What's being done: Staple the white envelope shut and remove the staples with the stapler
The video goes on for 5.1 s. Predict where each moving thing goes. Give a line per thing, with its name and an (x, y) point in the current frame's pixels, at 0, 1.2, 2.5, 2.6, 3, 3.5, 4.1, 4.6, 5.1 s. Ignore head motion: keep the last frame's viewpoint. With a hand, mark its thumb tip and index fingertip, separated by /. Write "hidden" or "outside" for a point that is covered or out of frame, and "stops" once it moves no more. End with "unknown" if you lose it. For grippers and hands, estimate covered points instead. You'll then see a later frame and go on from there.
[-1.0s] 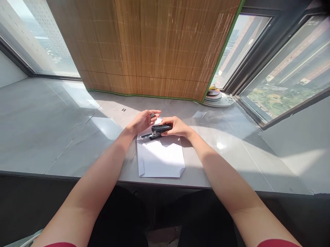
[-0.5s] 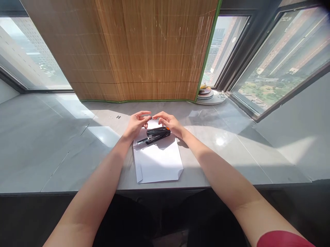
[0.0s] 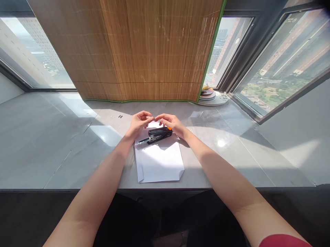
black stapler with orange end: (159, 134) (159, 135) (162, 123) (162, 123) (162, 123) (165, 121) (163, 126) (182, 111) (178, 115)
small strip of staples: (154, 119) (194, 113) (194, 113) (194, 113) (194, 113) (194, 113) (194, 113) hidden hidden
left hand: (155, 118)/(151, 117) (126, 120)/(129, 116) (153, 122)/(153, 124) (153, 123)/(153, 125) (154, 125)/(153, 126) (150, 125)/(150, 125) (157, 131)/(157, 121) (153, 124)/(154, 122) (148, 121)/(152, 122)
right hand: (159, 121)/(155, 120) (160, 134)/(160, 131) (163, 126)/(164, 123) (163, 126)/(164, 123) (163, 126)/(164, 123) (165, 124)/(166, 122) (161, 130)/(161, 124) (182, 114)/(183, 110) (176, 116)/(174, 111)

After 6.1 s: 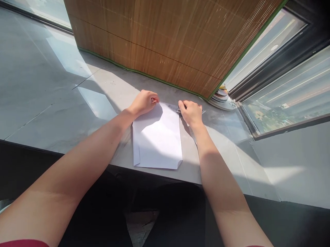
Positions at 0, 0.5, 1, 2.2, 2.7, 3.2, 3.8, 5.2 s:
black stapler with orange end: (180, 110) (177, 111) hidden (189, 108) (192, 106) (163, 114) (199, 121) (211, 126)
white envelope: (157, 137) (157, 137) (157, 137) (157, 137) (157, 137) (157, 140) (191, 143) (202, 145)
left hand: (155, 102)/(158, 105) (154, 102)/(158, 104) (155, 102)/(158, 104) (153, 103)/(158, 107) (154, 104)/(157, 107) (139, 86)/(143, 86) (137, 86)/(139, 86) (141, 89)/(144, 91)
right hand: (179, 100)/(181, 111) (178, 101)/(180, 112) (177, 103)/(178, 112) (187, 100)/(188, 110) (188, 108)/(190, 105) (158, 116)/(159, 114) (190, 124)/(193, 122) (213, 115)/(215, 123)

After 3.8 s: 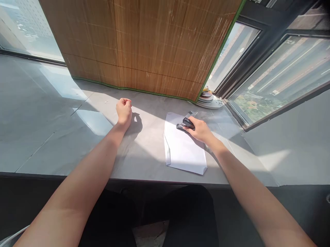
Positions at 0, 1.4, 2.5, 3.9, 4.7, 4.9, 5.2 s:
black stapler with orange end: (187, 125) (113, 126) stops
white envelope: (185, 145) (103, 149) stops
left hand: (129, 102)/(131, 101) (133, 104)/(136, 105) (136, 91)/(138, 100) (107, 117)/(106, 113) (78, 124)/(73, 118) stops
right hand: (183, 127)/(185, 125) (203, 115)/(206, 122) (198, 117)/(201, 120) (190, 120)/(185, 115) (111, 117)/(108, 110) (117, 115)/(114, 107) (163, 118)/(169, 123)

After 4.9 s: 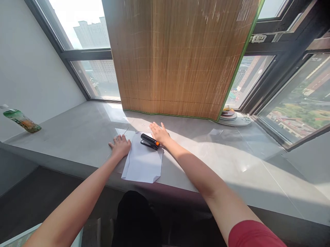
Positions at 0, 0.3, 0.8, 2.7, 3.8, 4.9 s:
black stapler with orange end: (150, 142) (150, 142) (150, 142) (150, 142) (150, 142) (189, 144)
left hand: (128, 140)/(124, 135) (128, 140)/(123, 136) (128, 139)/(124, 137) (162, 146)/(155, 139) (159, 147)/(151, 140) (163, 151)/(165, 145)
right hand: (152, 134)/(150, 128) (187, 136)/(192, 140) (219, 132)/(228, 138) (212, 132)/(222, 137) (204, 135)/(215, 141) (192, 150)/(192, 146)

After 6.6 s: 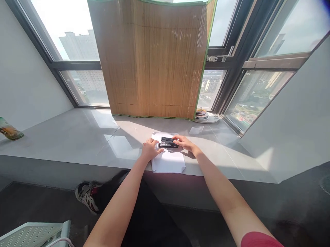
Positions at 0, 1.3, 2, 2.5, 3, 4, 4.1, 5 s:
left hand: (161, 149)/(158, 143) (152, 138)/(151, 133) (144, 136)/(150, 136) (147, 138)/(151, 136) (150, 141)/(151, 136) (167, 147)/(167, 147) (167, 147)/(166, 148) (157, 140)/(156, 145)
right hand: (174, 143)/(172, 142) (176, 137)/(174, 139) (173, 141)/(169, 139) (171, 144)/(164, 144) (170, 144)/(165, 144) (169, 143)/(170, 144) (167, 146)/(169, 147) (190, 131)/(192, 131)

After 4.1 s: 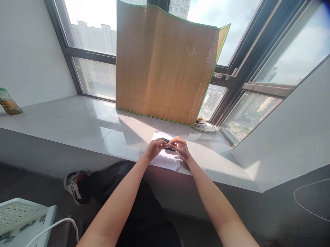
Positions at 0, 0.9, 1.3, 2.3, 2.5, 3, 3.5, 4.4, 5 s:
left hand: (168, 146)/(167, 146) (160, 138)/(159, 142) (159, 138)/(159, 143) (142, 128)/(144, 127) (140, 128)/(143, 125) (141, 131)/(144, 132) (154, 137)/(156, 137) (157, 143)/(159, 143) (155, 143)/(156, 143)
right hand: (169, 145)/(170, 146) (190, 135)/(191, 136) (193, 138)/(193, 137) (192, 141)/(192, 141) (192, 141)/(192, 141) (191, 141)/(191, 141) (186, 140)/(187, 141) (170, 149)/(168, 144) (170, 148)/(168, 144)

